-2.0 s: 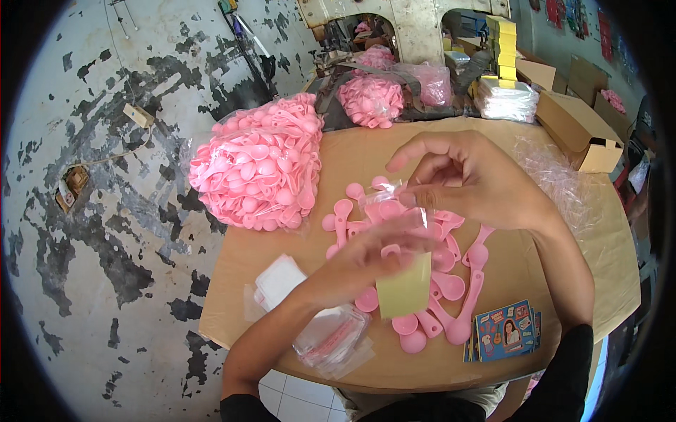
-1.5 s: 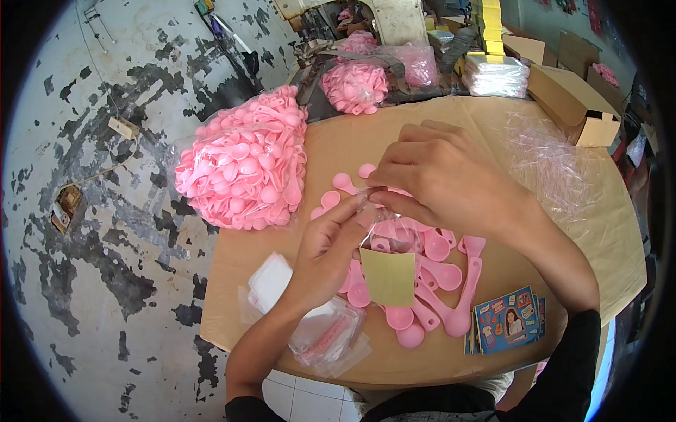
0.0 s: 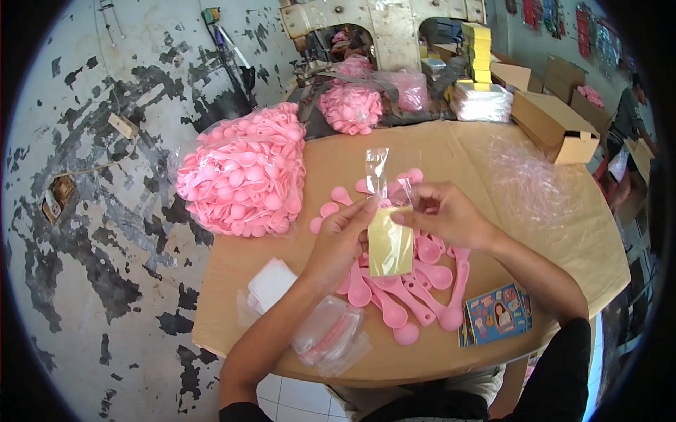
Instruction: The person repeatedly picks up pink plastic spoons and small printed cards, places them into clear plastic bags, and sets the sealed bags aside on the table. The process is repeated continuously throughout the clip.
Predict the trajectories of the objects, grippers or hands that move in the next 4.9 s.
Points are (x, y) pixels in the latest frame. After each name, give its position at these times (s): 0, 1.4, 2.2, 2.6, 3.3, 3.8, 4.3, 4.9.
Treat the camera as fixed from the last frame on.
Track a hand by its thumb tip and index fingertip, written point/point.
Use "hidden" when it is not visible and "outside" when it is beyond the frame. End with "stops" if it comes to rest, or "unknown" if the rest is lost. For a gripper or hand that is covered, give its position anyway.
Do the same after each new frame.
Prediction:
clear bag packed with card and spoon: (390, 222) (399, 254) (598, 318) hidden hidden hidden hidden hidden
clear plastic bag: hidden hidden (303, 310) (299, 306) (346, 262) (391, 207) (330, 193) (325, 205)
blue printed card with yellow back: (496, 313) (496, 313) (496, 313) (496, 313) (496, 313) (492, 314) (439, 204) (396, 207)
left hand: (368, 205)/(385, 201) (374, 229)/(387, 226) (280, 267)/(276, 242) (264, 268)/(262, 261) (304, 207)/(314, 189) (423, 217)/(431, 209) (365, 202)/(366, 190) (353, 194)/(353, 188)
right hand: (397, 223)/(392, 208) (440, 225)/(421, 233) (609, 307)/(612, 285) (611, 321)/(614, 314) (394, 284)/(393, 281) (496, 301)/(495, 284) (449, 195)/(443, 206) (408, 212)/(401, 210)

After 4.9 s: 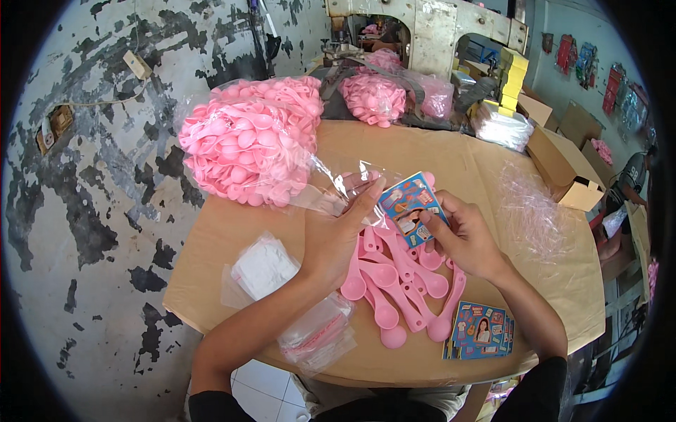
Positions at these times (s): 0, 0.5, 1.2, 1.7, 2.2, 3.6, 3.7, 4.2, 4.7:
clear plastic bag: (343, 190) (359, 189) (377, 205) (377, 230) (357, 204) (361, 195) (367, 195) (358, 192) (464, 155)
blue printed card with yellow back: (413, 209) (399, 218) (384, 210) (370, 232) (322, 197) (319, 187) (326, 187) (321, 189) (434, 167)
pink plastic spoon: hidden hidden hidden hidden hidden (461, 249) (464, 249) (454, 203) (478, 161)
left hand: (375, 185)/(374, 179) (408, 223)/(405, 199) (401, 206)/(412, 174) (428, 276)/(433, 203) (387, 224)/(370, 174) (375, 209)/(362, 160) (378, 212)/(367, 162) (375, 208)/(362, 153) (359, 179)/(352, 150)
right hand: (425, 217)/(416, 213) (415, 235)/(403, 225) (421, 235)/(408, 223) (412, 248)/(404, 238) (451, 198)/(432, 222) (478, 255)/(472, 241) (478, 250)/(474, 237) (468, 216)/(462, 205) (521, 124)/(506, 128)

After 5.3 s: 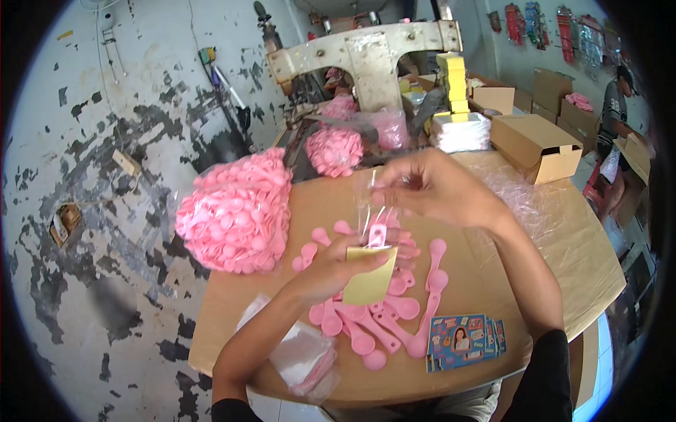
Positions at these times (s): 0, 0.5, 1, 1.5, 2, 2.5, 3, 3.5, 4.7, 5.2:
clear plastic bag: (373, 245) (363, 253) (351, 281) (349, 295) (355, 258) (373, 265) (376, 282) (382, 279) (392, 285) hidden
blue printed card with yellow back: (370, 275) (360, 275) (336, 305) (337, 312) (356, 288) (371, 295) (376, 298) (383, 288) (390, 295) hidden
pink plastic spoon: (376, 238) (371, 245) (360, 274) (363, 279) (359, 254) (380, 259) (381, 264) (384, 255) hidden hidden
left hand: (385, 246)/(397, 229) (352, 220)/(366, 204) (352, 248)/(363, 233) (357, 252)/(368, 248) (333, 229)/(357, 222) (345, 234)/(370, 222) (360, 243)/(383, 242) (369, 254)/(382, 242) (367, 281)/(366, 253) (273, 310)/(278, 294)
right hand: (379, 191)/(377, 184) (371, 200)/(368, 186) (373, 229)/(377, 219) (373, 247)/(379, 237) (452, 159)/(455, 164) (429, 227)/(424, 215) (386, 262)/(379, 254) (398, 248)/(388, 242) (434, 263)/(425, 248) (610, 322)/(611, 317)

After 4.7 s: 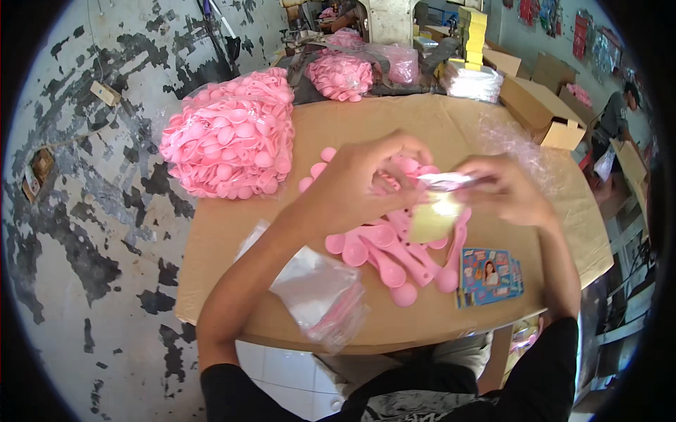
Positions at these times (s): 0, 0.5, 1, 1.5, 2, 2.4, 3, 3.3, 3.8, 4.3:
clear plastic bag: hidden (304, 280) (306, 279) (300, 274) (298, 271) (290, 261) (404, 182) (389, 172) (352, 165) (386, 183)
blue printed card with yellow back: (486, 273) (486, 273) (486, 273) (486, 273) (486, 273) (486, 273) (486, 270) (469, 239) (423, 185) (392, 194)
left hand: (416, 199)/(418, 166) (282, 239)/(287, 219) (282, 260)/(284, 230) (271, 257)/(282, 215) (261, 255)/(275, 219) (262, 238)/(265, 202) (412, 158)/(429, 160) (410, 168)/(412, 157) (389, 171)/(381, 161) (419, 215)/(416, 189)
right hand: (476, 191)/(466, 174) (601, 296)/(601, 293) (318, 270)/(329, 255) (320, 252)/(328, 251) (334, 250)/(346, 243) (333, 238)/(337, 227) (497, 261)/(495, 245) (487, 230)/(485, 225) (445, 191)/(435, 188) (421, 202)/(408, 193)

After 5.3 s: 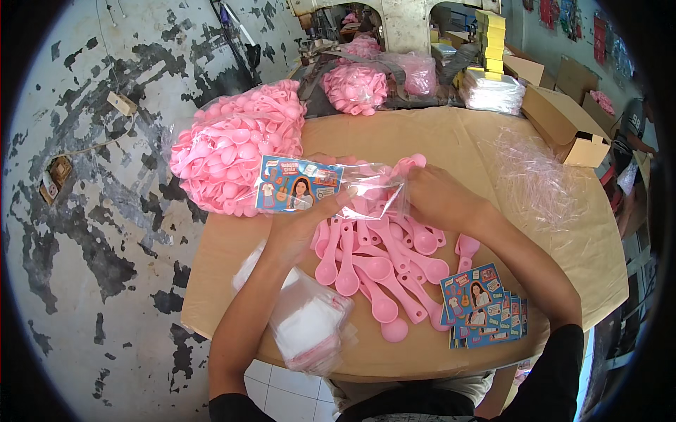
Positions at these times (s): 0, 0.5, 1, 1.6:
clear plastic bag: (331, 188) (307, 173) (324, 193) (403, 207)
blue printed card with yellow back: (300, 186) (272, 181) (302, 195) hidden
pink plastic spoon: hidden (402, 152) (367, 197) (400, 221)
left hand: (344, 194)/(334, 162) (317, 179)/(298, 145) (346, 195)/(337, 155) (418, 241)/(403, 174)
right hand: (406, 204)/(407, 194) (407, 158)/(401, 155) (383, 196)/(386, 192) (421, 167)/(433, 172)

